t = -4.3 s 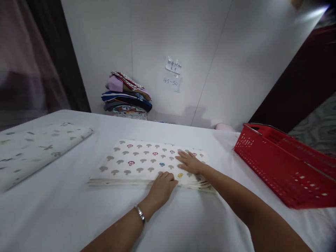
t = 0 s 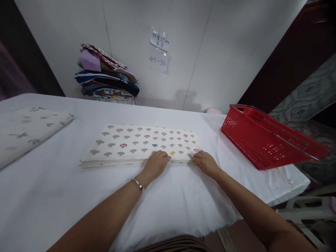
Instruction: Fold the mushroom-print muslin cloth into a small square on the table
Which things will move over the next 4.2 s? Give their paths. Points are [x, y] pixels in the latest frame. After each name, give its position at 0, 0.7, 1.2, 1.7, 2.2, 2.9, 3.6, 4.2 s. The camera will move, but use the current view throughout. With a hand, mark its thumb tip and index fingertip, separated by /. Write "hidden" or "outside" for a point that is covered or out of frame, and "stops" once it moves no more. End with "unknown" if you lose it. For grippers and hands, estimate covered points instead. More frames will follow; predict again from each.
left hand: [168, 159]/[170, 161] [168, 160]/[170, 161] [175, 169]/[181, 159] [178, 174]/[181, 160] [180, 177]/[181, 163] [165, 162]/[168, 158] [141, 160]/[146, 158] [139, 160]/[140, 163]
right hand: [193, 161]/[193, 163] [194, 160]/[192, 163] [194, 164]/[189, 161] [186, 157]/[183, 150] [187, 154]/[187, 146] [184, 148]/[184, 142] [183, 148]/[184, 142] [153, 161]/[148, 159]

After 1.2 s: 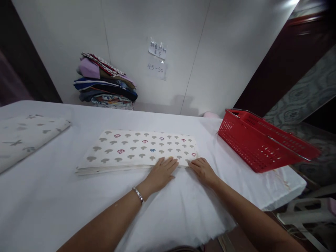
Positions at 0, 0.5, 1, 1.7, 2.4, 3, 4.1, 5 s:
left hand: [173, 174]/[179, 164] [176, 179]/[180, 165] [178, 182]/[179, 167] [163, 167]/[166, 163] [139, 165]/[144, 164] [136, 165]/[137, 169] [138, 165]/[138, 168] [155, 167]/[156, 165]
right hand: [192, 168]/[187, 165] [184, 162]/[180, 154] [185, 159]/[185, 151] [182, 153]/[182, 146] [181, 153]/[182, 146] [150, 166]/[146, 165] [164, 163]/[159, 163] [173, 167]/[169, 163]

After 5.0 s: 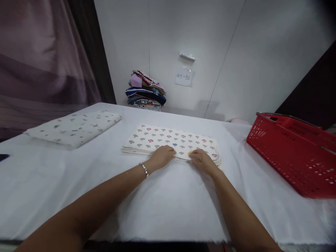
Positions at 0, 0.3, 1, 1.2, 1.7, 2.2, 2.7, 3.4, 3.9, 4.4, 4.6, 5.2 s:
left hand: [175, 157]/[176, 156] [180, 154]/[180, 156] [179, 156]/[180, 159] [180, 156]/[181, 158] [180, 153]/[180, 156] [178, 154]/[181, 156] [178, 156]/[178, 159] [179, 157]/[180, 159] stops
right hand: [191, 161]/[187, 157] [192, 157]/[189, 158] [193, 156]/[188, 156] [192, 157]/[188, 156] [189, 158]/[186, 157] [190, 155]/[188, 156] [189, 158]/[188, 160] [192, 160]/[190, 163] [192, 158]/[188, 161] [194, 160]/[189, 159] [194, 160]/[190, 161] [215, 166]/[210, 161]

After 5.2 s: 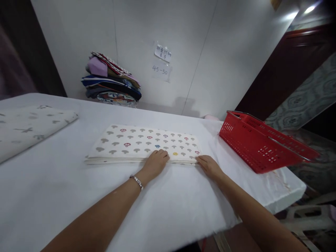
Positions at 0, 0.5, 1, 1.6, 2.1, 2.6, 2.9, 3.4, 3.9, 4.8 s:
mushroom-print muslin cloth: [150, 143] [151, 143] [151, 144] [150, 143] [149, 143] [150, 143] [150, 144] [155, 144] [158, 147] [155, 146]
left hand: [163, 160]/[167, 161] [165, 161]/[166, 163] [164, 161]/[165, 163] [165, 161]/[166, 163] [163, 160]/[166, 162] [162, 161]/[167, 161] [163, 160]/[167, 160] [160, 161]/[164, 160] [153, 162]/[156, 161] [136, 162]/[142, 160]
right hand: [199, 163]/[194, 159] [176, 162]/[170, 159] [167, 153]/[164, 146] unknown

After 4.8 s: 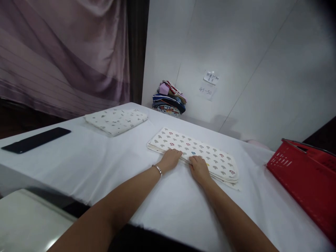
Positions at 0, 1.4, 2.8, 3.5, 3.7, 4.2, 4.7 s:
left hand: [176, 157]/[180, 157] [183, 158]/[185, 159] stops

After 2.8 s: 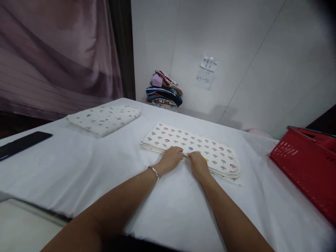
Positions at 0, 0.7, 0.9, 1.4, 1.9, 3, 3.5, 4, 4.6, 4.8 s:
right hand: [191, 157]/[187, 158] [191, 157]/[187, 158] [189, 160]/[186, 159] [190, 160]/[185, 156] [191, 159]/[186, 156] [223, 174]/[218, 168] [217, 169]/[213, 168] [217, 168]/[212, 168] [218, 170]/[213, 170] [217, 171]/[212, 171]

